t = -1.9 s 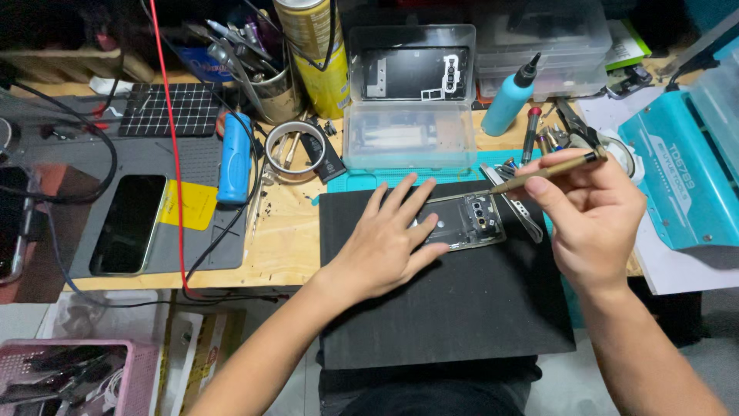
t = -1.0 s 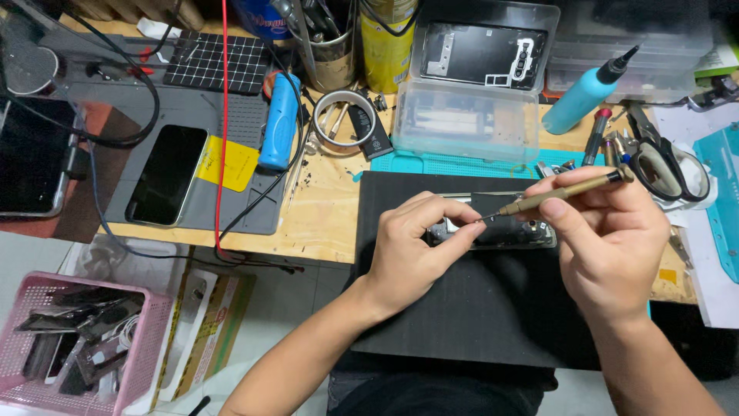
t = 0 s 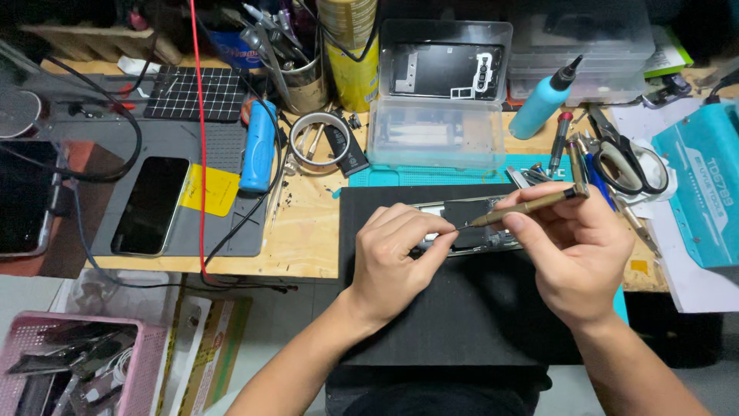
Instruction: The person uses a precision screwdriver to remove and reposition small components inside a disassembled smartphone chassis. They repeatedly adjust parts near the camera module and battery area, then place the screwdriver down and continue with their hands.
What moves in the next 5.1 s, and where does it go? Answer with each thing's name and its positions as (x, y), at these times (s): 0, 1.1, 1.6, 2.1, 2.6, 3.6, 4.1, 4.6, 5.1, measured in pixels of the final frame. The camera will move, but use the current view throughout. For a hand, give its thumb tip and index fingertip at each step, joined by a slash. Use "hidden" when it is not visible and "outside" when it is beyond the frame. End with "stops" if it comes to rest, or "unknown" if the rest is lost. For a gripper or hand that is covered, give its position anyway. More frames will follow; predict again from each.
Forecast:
bronze precision screwdriver: (525, 207) (466, 232) (449, 237) (435, 242) (435, 234) (419, 240) (422, 232) (423, 235) (430, 234)
left hand: (450, 235)/(446, 233) (419, 273)/(412, 218) (419, 274)/(418, 254) (419, 268)/(419, 252) (418, 265)/(415, 249) stops
right hand: (515, 216)/(525, 195) (457, 244)/(465, 199) (448, 251)/(448, 207) (434, 259)/(425, 219) (427, 244)/(419, 213) (422, 250)/(413, 223) (422, 245)/(417, 214) stops

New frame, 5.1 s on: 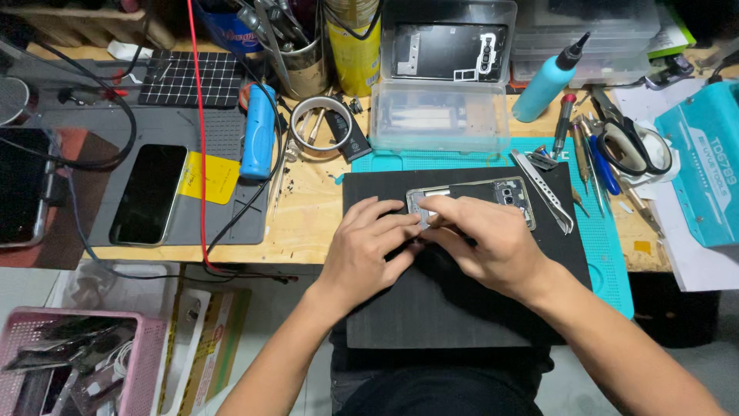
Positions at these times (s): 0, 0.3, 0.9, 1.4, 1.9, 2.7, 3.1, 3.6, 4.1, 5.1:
bronze precision screwdriver: (433, 220) (435, 220) (418, 221) (499, 149) (503, 79) (515, 87) (532, 98) (517, 91) (515, 117) (511, 156)
left hand: (417, 247)/(414, 232) (417, 248)/(415, 231) (416, 250)/(414, 209) (417, 247)/(415, 207) (434, 195)/(419, 190) (428, 172)/(420, 159) (448, 174)/(441, 154) (441, 176)/(434, 161) (452, 172)/(448, 145) (449, 179)/(441, 176)
right hand: (428, 235)/(420, 197) (429, 233)/(421, 195) (431, 243)/(413, 204) (491, 164)/(511, 114) (494, 88)/(509, 41) (508, 96)/(526, 55) (527, 110)/(558, 68) (507, 101)/(530, 64) (511, 126)/(552, 63) (499, 171)/(548, 116)

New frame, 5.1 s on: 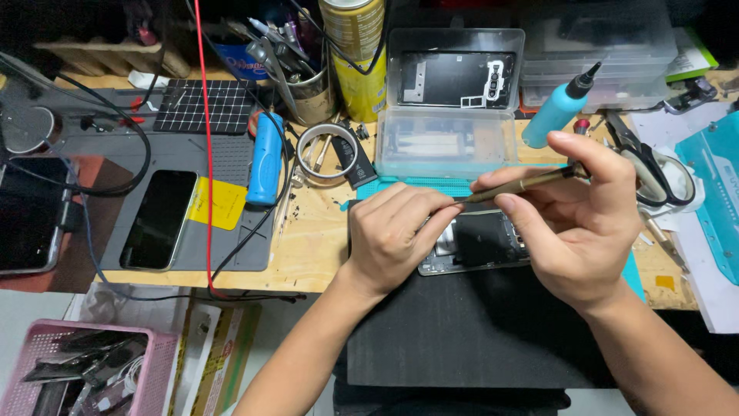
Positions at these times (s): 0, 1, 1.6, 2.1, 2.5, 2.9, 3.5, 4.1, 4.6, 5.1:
bronze precision screwdriver: (520, 185) (444, 206) (429, 210) (422, 197) (426, 197) (422, 195) (427, 193) (426, 195) (493, 152) (507, 197)
left hand: (456, 206)/(447, 203) (422, 259)/(421, 237) (421, 259)/(425, 233) (419, 256)/(422, 232) (418, 256)/(420, 232) (419, 255)/(420, 234) (420, 254)/(422, 232) (424, 257)/(419, 237) (434, 261)/(409, 215) (443, 258)/(424, 225)
right hand: (508, 199)/(557, 145) (446, 216)/(438, 175) (431, 219)/(418, 183) (422, 214)/(409, 169) (417, 205)/(412, 169) (422, 209)/(408, 170) (417, 203)/(412, 167) (427, 209)/(415, 171) (486, 165)/(483, 128) (483, 217)/(481, 197)

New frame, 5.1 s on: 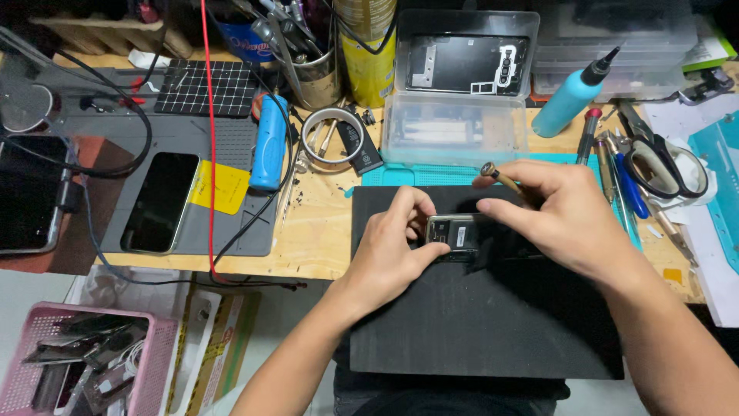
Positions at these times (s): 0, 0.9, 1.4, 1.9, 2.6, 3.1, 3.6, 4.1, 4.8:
bronze precision screwdriver: (513, 187) (493, 209) (492, 208) (517, 191) (563, 143) (567, 123) (531, 107) (520, 167) (522, 185)
opened smartphone chassis: (491, 237) (489, 238) (490, 238) (485, 232) (472, 233) (491, 235) stops
left hand: (447, 248)/(428, 214) (446, 234)/(443, 222) (446, 233)/(445, 221) (432, 210)/(438, 205) (425, 240)/(430, 193) (447, 245)/(450, 196) (446, 266)/(445, 188) (455, 212)/(449, 190) (448, 217)/(442, 211)
right hand: (487, 207)/(486, 187) (483, 224)/(473, 205) (482, 227)/(476, 210) (496, 211)/(498, 190) (551, 143)/(526, 168) (557, 120)/(553, 124) (521, 111)/(519, 103) (518, 174)/(513, 158) (516, 193)/(516, 174)

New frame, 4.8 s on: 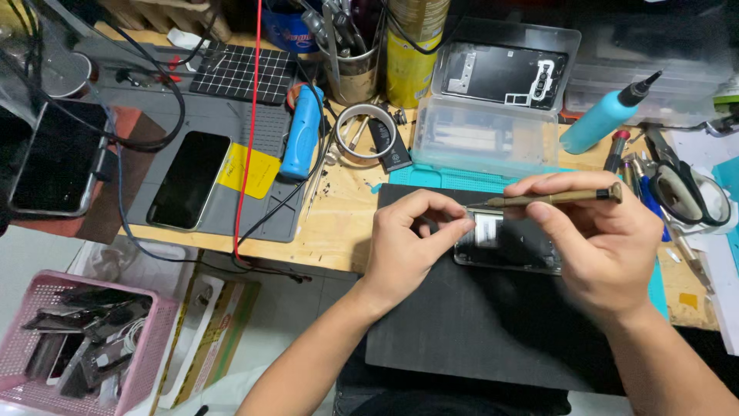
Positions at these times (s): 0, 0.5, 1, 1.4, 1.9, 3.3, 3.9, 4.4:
bronze precision screwdriver: (545, 199) (561, 195) (483, 210) (524, 202) (520, 208) (505, 206) (490, 205) (469, 206)
left hand: (466, 223)/(461, 217) (457, 211)/(450, 207) (452, 217)/(446, 213) (454, 215)/(444, 216) (455, 219)/(445, 221) (433, 216)/(426, 214) (445, 237)/(456, 219) (451, 243)/(453, 225)
right hand: (538, 206)/(541, 187) (536, 202)/(533, 186) (470, 214)/(468, 209) (527, 204)/(518, 193) (511, 215)/(515, 194) (496, 213)/(504, 182) (480, 218)/(483, 182) (462, 218)/(458, 179)

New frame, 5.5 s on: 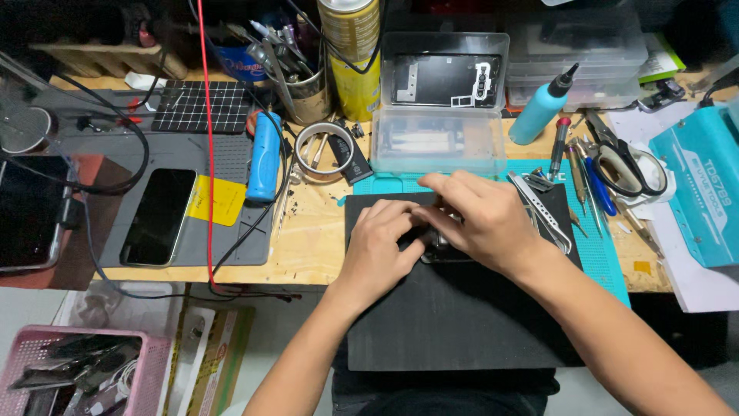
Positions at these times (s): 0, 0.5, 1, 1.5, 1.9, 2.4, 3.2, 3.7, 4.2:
bronze precision screwdriver: (438, 200) (432, 200) (428, 202) (427, 208) (424, 210) (424, 209) (516, 113) (526, 128) (517, 172)
left hand: (421, 241)/(425, 219) (424, 242)/(420, 227) (422, 242)/(419, 227) (423, 241)/(423, 222) (424, 243)/(421, 226) (423, 241)/(422, 221) (434, 192)/(437, 178) (433, 192)/(437, 177) (455, 217)/(453, 210)
right hand: (423, 212)/(418, 175) (426, 211)/(416, 176) (424, 217)/(414, 175) (429, 222)/(412, 181) (431, 218)/(410, 189) (434, 223)/(416, 181) (507, 114)/(513, 107) (515, 129)/(520, 120) (509, 183)/(514, 163)

